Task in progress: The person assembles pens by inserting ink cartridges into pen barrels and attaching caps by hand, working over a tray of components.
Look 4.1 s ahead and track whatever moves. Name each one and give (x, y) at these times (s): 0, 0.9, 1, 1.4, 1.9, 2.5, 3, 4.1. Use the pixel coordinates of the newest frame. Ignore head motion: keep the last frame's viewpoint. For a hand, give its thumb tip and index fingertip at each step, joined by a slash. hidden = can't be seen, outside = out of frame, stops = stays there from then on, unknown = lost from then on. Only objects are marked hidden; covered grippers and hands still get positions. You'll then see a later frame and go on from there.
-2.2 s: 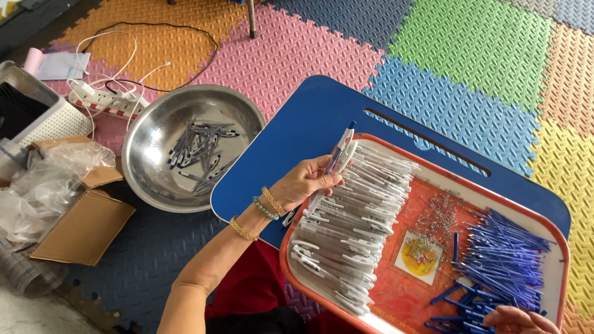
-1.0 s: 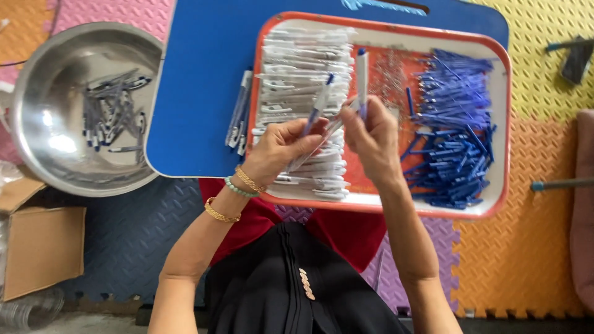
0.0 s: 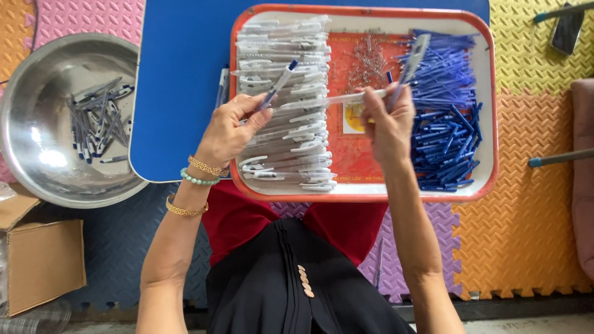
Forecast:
blue and white click pen: (408, 71) (363, 63) (357, 59) (358, 72) (405, 107) (392, 112) (358, 168) (531, 60)
white pen with clear barrel: (273, 95) (291, 98) (302, 100) (312, 113) (305, 119) (311, 120) (316, 116) (340, 136)
dark blue pen plunger cap: (292, 65) (309, 71) (321, 75) (333, 84) (328, 72) (330, 75) (331, 73) (463, 88)
left hand: (275, 112)/(274, 94) (285, 116)/(289, 99) (293, 119)/(297, 99) (308, 126)/(314, 103) (301, 102)/(322, 101) (310, 108)/(321, 102) (312, 111)/(319, 101) (343, 135)/(358, 123)
right hand: (371, 89)/(385, 89) (345, 83)/(333, 103) (336, 84)/(332, 79) (335, 89)/(337, 73) (367, 102)/(373, 103) (335, 105)/(343, 105) (322, 125)/(321, 129) (494, 70)/(482, 79)

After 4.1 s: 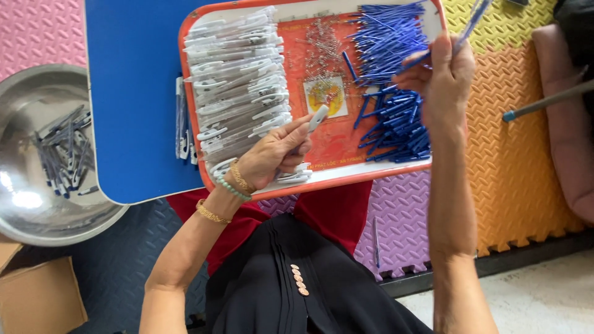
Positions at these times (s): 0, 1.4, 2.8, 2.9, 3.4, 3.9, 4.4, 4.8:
blue and white click pen: (471, 23) (383, 68) (428, 27) (435, 25) (398, 53) (284, 37) (324, 56) (326, 60)
white pen with clear barrel: (304, 132) (262, 93) (307, 63) (295, 50) hidden hidden hidden hidden
white pen with clear barrel: (185, 125) (185, 125) (185, 125) hidden hidden hidden (186, 128) (163, 132)
left hand: (306, 130)/(321, 115) (263, 91)/(267, 87) (313, 72)/(306, 67) (292, 50)/(295, 52) (237, 71)/(226, 41) (188, 49)/(182, 26) (190, 133)/(178, 109) (170, 131)/(165, 118)
right hand: (439, 39)/(431, 50) (354, 94)/(347, 95) (419, 45)/(415, 45) (426, 44)/(422, 39) (378, 70)/(370, 70) (271, 60)/(270, 47) (306, 72)/(302, 61) (304, 77)/(297, 68)

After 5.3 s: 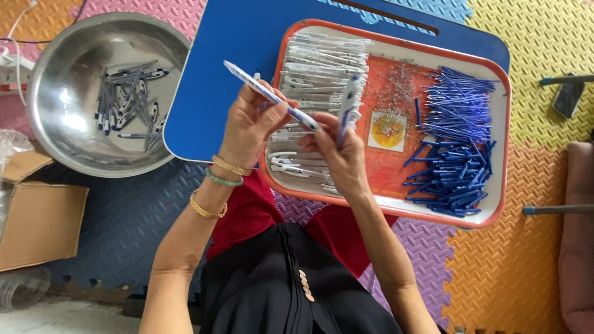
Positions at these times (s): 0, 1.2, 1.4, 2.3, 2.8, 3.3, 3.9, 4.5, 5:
blue and white click pen: (347, 111) (410, 153) (408, 155) (415, 109) (546, 127) (438, 140) (528, 115) (446, 113) (408, 120)
white pen with clear barrel: (277, 99) (334, 148) (335, 147) (336, 170) (348, 183) (358, 186) (355, 179) (371, 137) (380, 123)
thin blue ink cartridge: hidden hidden hidden hidden (389, 143) (399, 154) (480, 128) hidden hidden
dark blue pen plunger cap: hidden (358, 109) (357, 108) (369, 136) (477, 146) hidden hidden hidden hidden
left hand: (285, 105)/(274, 93) (337, 155)/(349, 127) (340, 156)/(350, 127) (344, 174)/(361, 140) (351, 186)/(378, 147) (361, 189)/(387, 154) (360, 180)/(387, 152) (362, 149)/(383, 131) (361, 123)/(371, 129)
right hand: (322, 133)/(318, 116) (356, 140)/(364, 139) (355, 141)/(362, 141) (373, 125)/(364, 133) (504, 132)/(494, 140) (416, 151)/(415, 141) (506, 111)/(497, 117) (431, 120)/(406, 116) (393, 121)/(381, 119)

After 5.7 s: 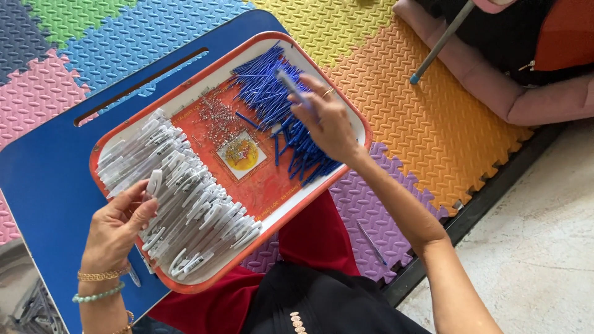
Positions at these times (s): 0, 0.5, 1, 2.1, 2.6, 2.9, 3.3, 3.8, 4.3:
blue and white click pen: (299, 97) (274, 121) (277, 120) (271, 126) (272, 125) (268, 133) (235, 164) (196, 219) (192, 161)
white pen with clear barrel: (147, 206) (150, 219) (153, 219) (158, 223) (154, 225) (142, 231) (134, 251) (146, 261) (163, 234)
left hand: (154, 206)/(150, 182) (156, 215)/(153, 196) (157, 215)/(155, 195) (162, 217)/(162, 198) (157, 219)/(158, 200) (143, 225)/(143, 205) (134, 245)/(137, 226) (139, 251)/(150, 232) (156, 226)/(171, 211)
right hand: (297, 106)/(292, 100) (274, 133)/(266, 125) (274, 134)/(267, 126) (270, 139)/(261, 131) (269, 139)/(261, 130) (265, 146)/(256, 137) (237, 177)/(227, 170) (203, 234)/(190, 227) (192, 187)/(179, 178)

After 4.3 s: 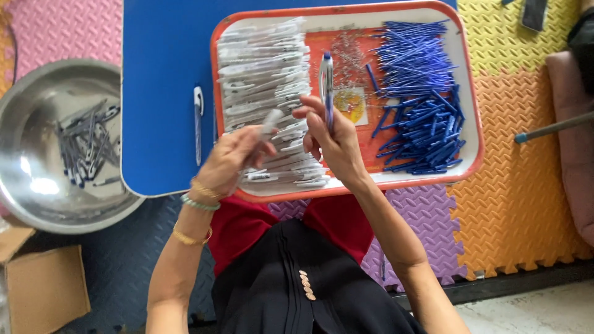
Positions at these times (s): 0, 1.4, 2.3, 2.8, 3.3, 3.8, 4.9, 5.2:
blue and white click pen: (329, 93) (316, 57) (390, 78) (381, 112) (379, 115) (400, 129) (519, 71) (475, 87)
white pen with clear barrel: (198, 125) (194, 115) (297, 131) (300, 130) (303, 130) (303, 135) (323, 177) (317, 175)
dark blue pen plunger cap: (197, 84) (171, 69) (309, 79) (309, 78) (309, 80) (317, 83) (459, 106) hidden
left hand: (257, 130)/(274, 125) (197, 110)/(189, 86) (295, 125)/(308, 103) (306, 134)/(314, 105) (310, 135)/(314, 107) (314, 134)/(318, 109) (332, 176)/(362, 134) (326, 171)/(351, 131)
right hand: (313, 116)/(305, 100) (304, 72)/(311, 87) (376, 77)/(336, 87) (323, 112)/(329, 110) (317, 114)/(322, 112) (339, 107)/(332, 114) (478, 86)/(466, 96) (458, 100)/(452, 110)

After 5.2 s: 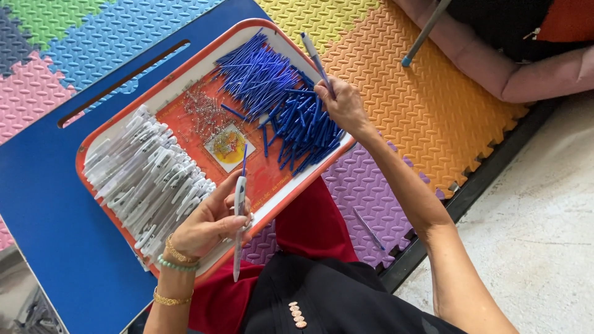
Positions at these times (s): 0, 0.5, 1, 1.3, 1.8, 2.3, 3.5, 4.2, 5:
blue and white click pen: (318, 67) (314, 83) (292, 91) (253, 111) (286, 56) (297, 41) (233, 108) (214, 112) (219, 116)
white pen with clear barrel: (239, 227) (234, 227) (242, 221) (243, 213) (241, 221) (233, 219) (160, 153) (91, 225) (149, 175)
thin blue ink cartridge: (244, 161) (240, 161) (252, 154) (252, 142) (263, 127) (283, 71) hidden hidden hidden
left hand: (242, 221)/(242, 172) (238, 221)/(237, 171) (247, 213)/(249, 162) (247, 207)/(248, 159) (246, 214)/(251, 162) (237, 209)/(240, 162) (148, 160)/(162, 155) (108, 224)/(98, 214) (162, 181)/(157, 171)
right hand: (315, 85)/(318, 93) (317, 96)/(318, 96) (286, 112)/(289, 119) (247, 138)/(246, 154) (269, 90)/(268, 101) (282, 56)/(283, 56) (233, 137)/(223, 134) (223, 138)/(214, 135) (219, 139)/(211, 137)

